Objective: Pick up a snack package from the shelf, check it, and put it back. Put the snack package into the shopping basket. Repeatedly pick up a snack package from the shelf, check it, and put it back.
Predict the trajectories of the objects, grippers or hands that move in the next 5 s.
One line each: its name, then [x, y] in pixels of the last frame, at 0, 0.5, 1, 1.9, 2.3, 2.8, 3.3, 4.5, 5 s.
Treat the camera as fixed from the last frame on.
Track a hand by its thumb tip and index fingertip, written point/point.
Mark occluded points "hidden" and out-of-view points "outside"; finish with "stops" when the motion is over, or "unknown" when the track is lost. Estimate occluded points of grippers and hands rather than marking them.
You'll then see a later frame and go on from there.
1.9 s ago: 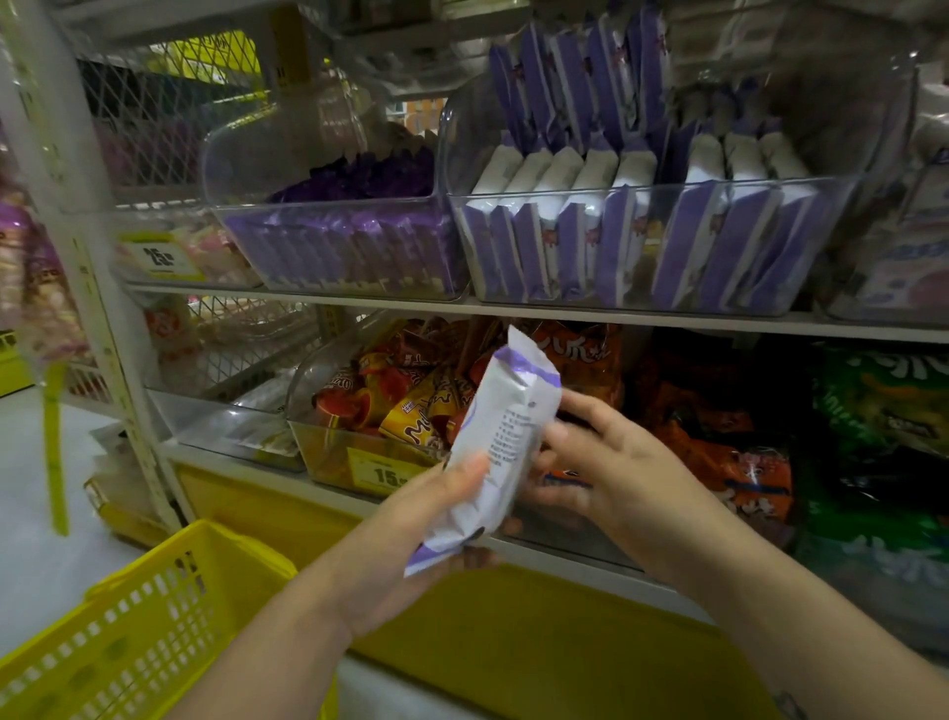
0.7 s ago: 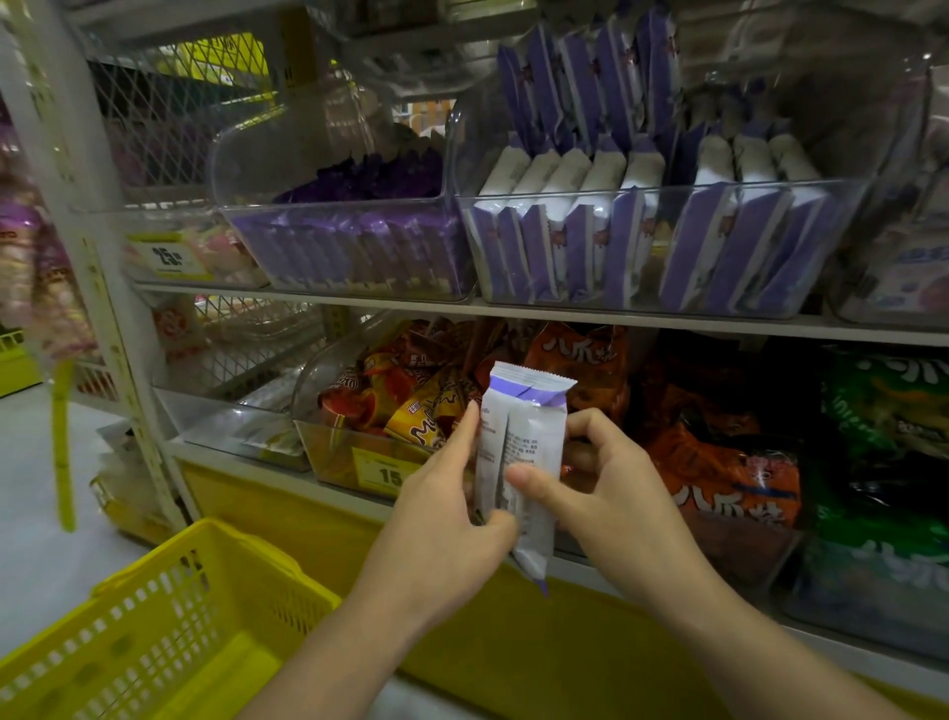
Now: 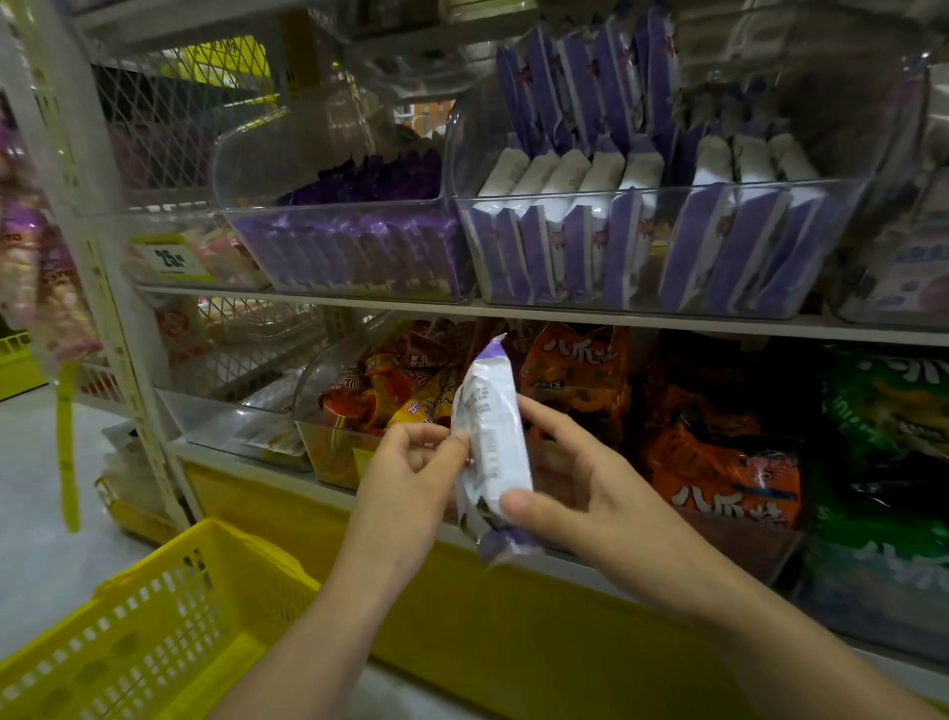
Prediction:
white and purple snack package: [492, 448] [523, 425] [529, 418] [486, 327] [345, 418] [126, 592] outside outside outside
left hand: [460, 430]/[455, 434] [530, 460]/[508, 398] [537, 462]/[528, 390] [500, 330]/[507, 294] [315, 354]/[374, 356] [141, 560]/[158, 515] [208, 697]/[214, 675] [268, 593]/[284, 570] [437, 284]/[476, 268]
right hand: [495, 494]/[496, 387] [573, 406]/[534, 425] [565, 405]/[543, 395] [496, 293]/[524, 287] [359, 352]/[370, 372] [186, 526]/[179, 538] [304, 642]/[328, 651] [347, 602]/[355, 601] [527, 308]/[518, 309]

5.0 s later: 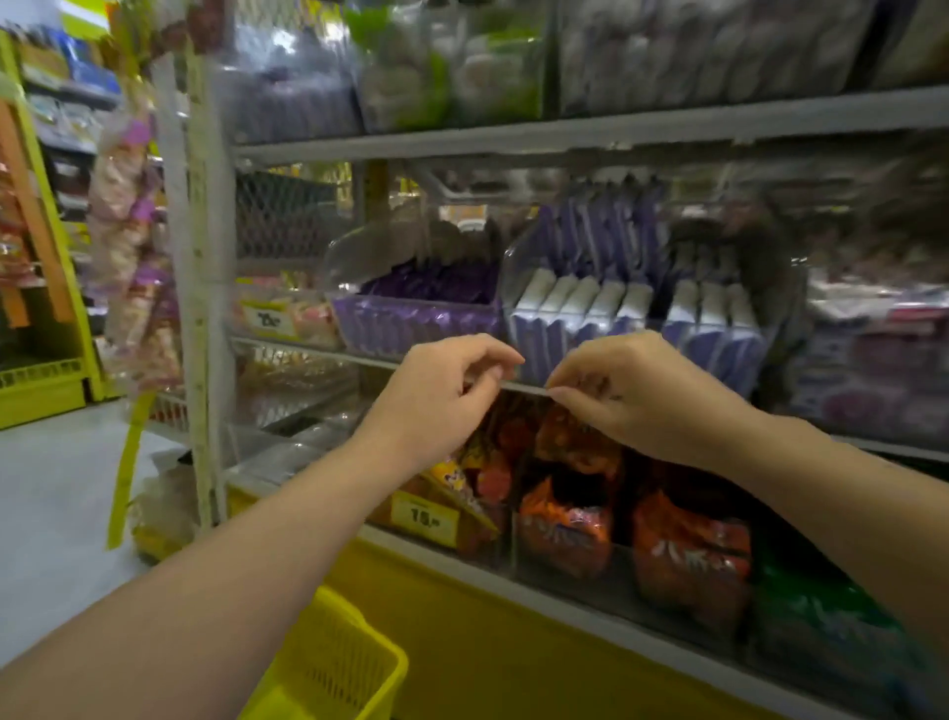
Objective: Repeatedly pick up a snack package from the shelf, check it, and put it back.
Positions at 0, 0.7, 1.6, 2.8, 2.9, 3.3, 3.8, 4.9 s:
white and purple snack package: [679, 319] [679, 319] [674, 211] [559, 526] [553, 528] [540, 514] [557, 490] [556, 478]
left hand: [494, 372]/[520, 364] [620, 343]/[637, 308] [588, 286]/[607, 289] [535, 473]/[550, 479] [521, 469]/[540, 478] [487, 450]/[517, 461] [528, 504]/[545, 488] [544, 473]/[547, 436]
right hand: [552, 393]/[545, 393] [667, 327]/[634, 320] [693, 200]/[682, 191] [570, 468]/[553, 477] [571, 468]/[549, 481] [554, 484]/[524, 487] [574, 489]/[548, 503] [571, 466]/[583, 423]

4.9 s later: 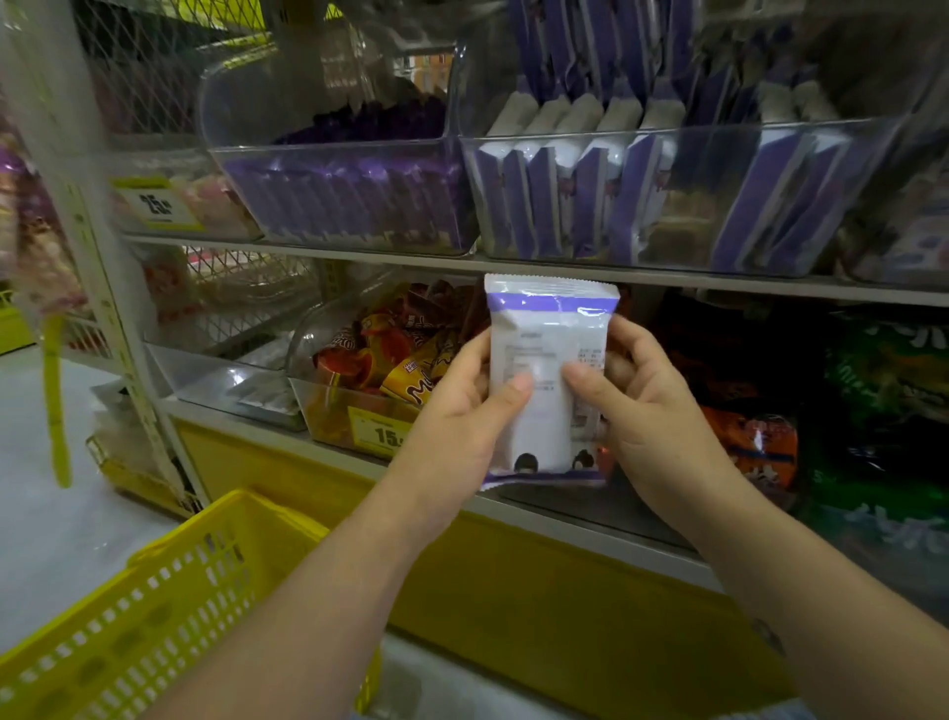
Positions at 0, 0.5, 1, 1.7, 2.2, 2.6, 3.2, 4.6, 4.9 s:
white and purple snack package: [546, 382] [531, 394] [480, 365] [496, 355] [475, 349] [475, 342] [482, 313] [703, 94] [690, 95]
left hand: [530, 375]/[533, 325] [500, 365]/[504, 324] [437, 345]/[445, 323] [461, 357]/[423, 321] [506, 398]/[443, 312] [459, 372]/[463, 331] [462, 333]/[468, 300] [740, 5]/outside [743, 71]/[738, 26]
right hand: [568, 364]/[583, 305] [538, 388]/[579, 278] [563, 399]/[573, 393] [573, 383]/[566, 341] [536, 418]/[515, 365] [541, 414]/[525, 354] [564, 392]/[549, 332] [766, 139]/[717, 157] [756, 154]/[706, 171]

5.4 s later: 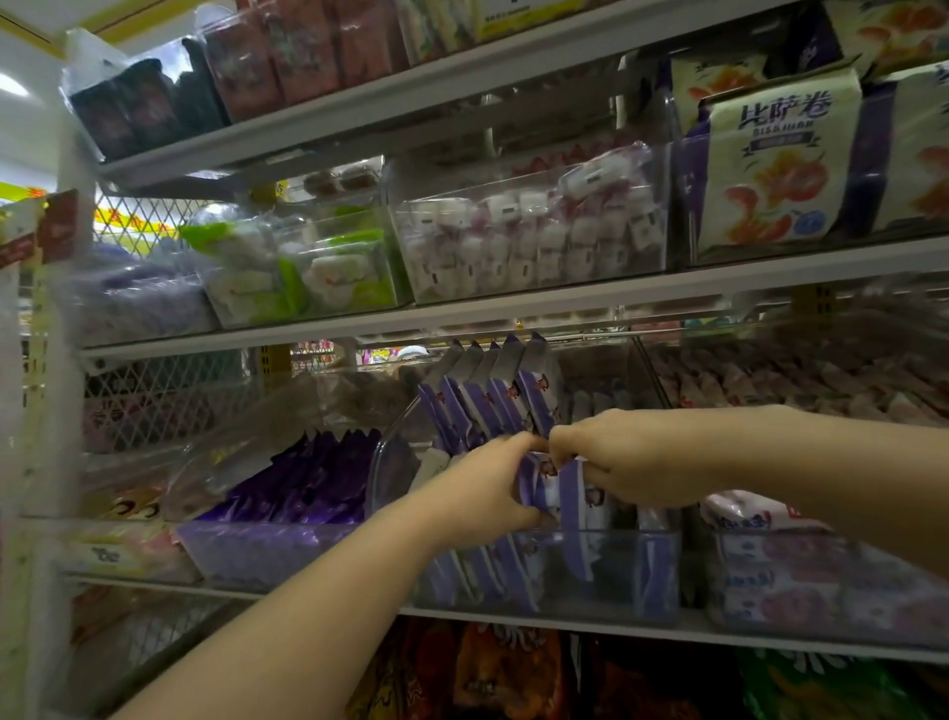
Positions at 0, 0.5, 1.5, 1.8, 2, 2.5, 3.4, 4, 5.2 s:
white and purple snack package: [537, 502] [557, 557] stops
white and purple snack package: [584, 512] [578, 442] outside outside outside outside outside outside outside
left hand: [550, 518]/[551, 440] [546, 503]/[527, 536] outside outside outside outside outside/[430, 699] outside/[402, 693] outside/[364, 702]
right hand: [576, 472]/[545, 479] [552, 422]/[558, 394] outside outside outside outside outside outside outside

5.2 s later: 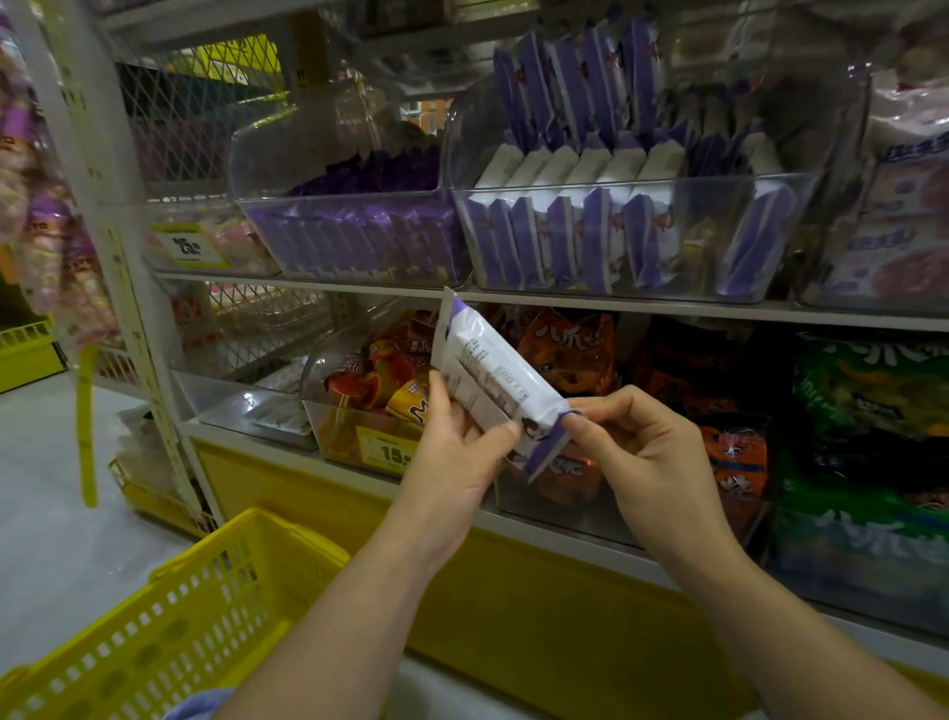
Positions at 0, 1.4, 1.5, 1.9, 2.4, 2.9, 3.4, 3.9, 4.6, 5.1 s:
white and purple snack package: [498, 382] [579, 192] [618, 131] [684, 103] [686, 137] [690, 217] stops
white and purple snack package: [759, 217] [759, 217] [759, 217] [759, 217] [759, 217] [771, 105] outside [533, 344] [547, 479] [526, 472]
left hand: [524, 421]/[436, 359] [562, 276]/[529, 157] [575, 182]/[571, 78] [678, 72]/[693, 59] [700, 109]/[705, 66] [691, 172]/[680, 188] outside/[646, 82] [544, 328]/[538, 297] [517, 412]/[535, 424] [459, 393]/[497, 417]
right hand: [567, 422]/[566, 427] [614, 305]/[622, 197] [650, 250]/[644, 139] [776, 120]/[744, 136] [765, 177]/[720, 202] [756, 48]/[732, 68] outside [602, 307]/[580, 267] [569, 408]/[541, 412] [540, 445]/[511, 461]

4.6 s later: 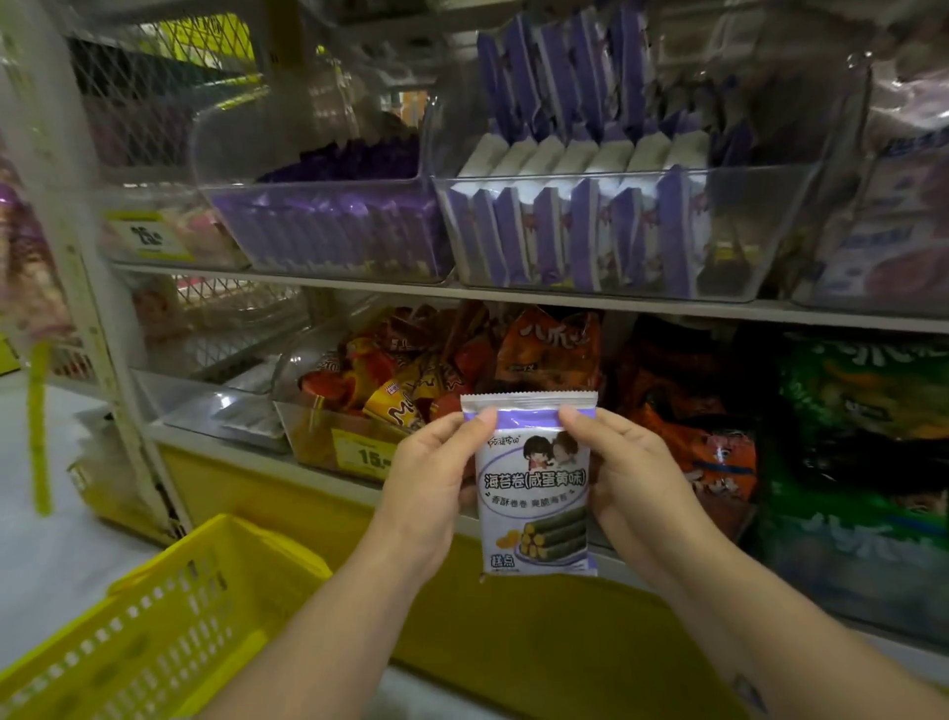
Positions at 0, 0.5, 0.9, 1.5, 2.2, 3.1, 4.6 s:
white and purple snack package: [534, 485] [511, 481] [537, 456] [567, 423] [559, 407] [534, 429] [516, 436]
left hand: [502, 414]/[520, 427] [441, 394]/[481, 419] [504, 477]/[516, 438] [500, 499]/[495, 394] [494, 439]/[509, 398] [495, 442]/[500, 374] [525, 476]/[460, 368]
right hand: [556, 410]/[526, 414] [526, 450]/[495, 466] [553, 444]/[515, 469] [586, 404]/[547, 427] [576, 406]/[539, 401] [544, 452]/[569, 384] [531, 461]/[525, 383]

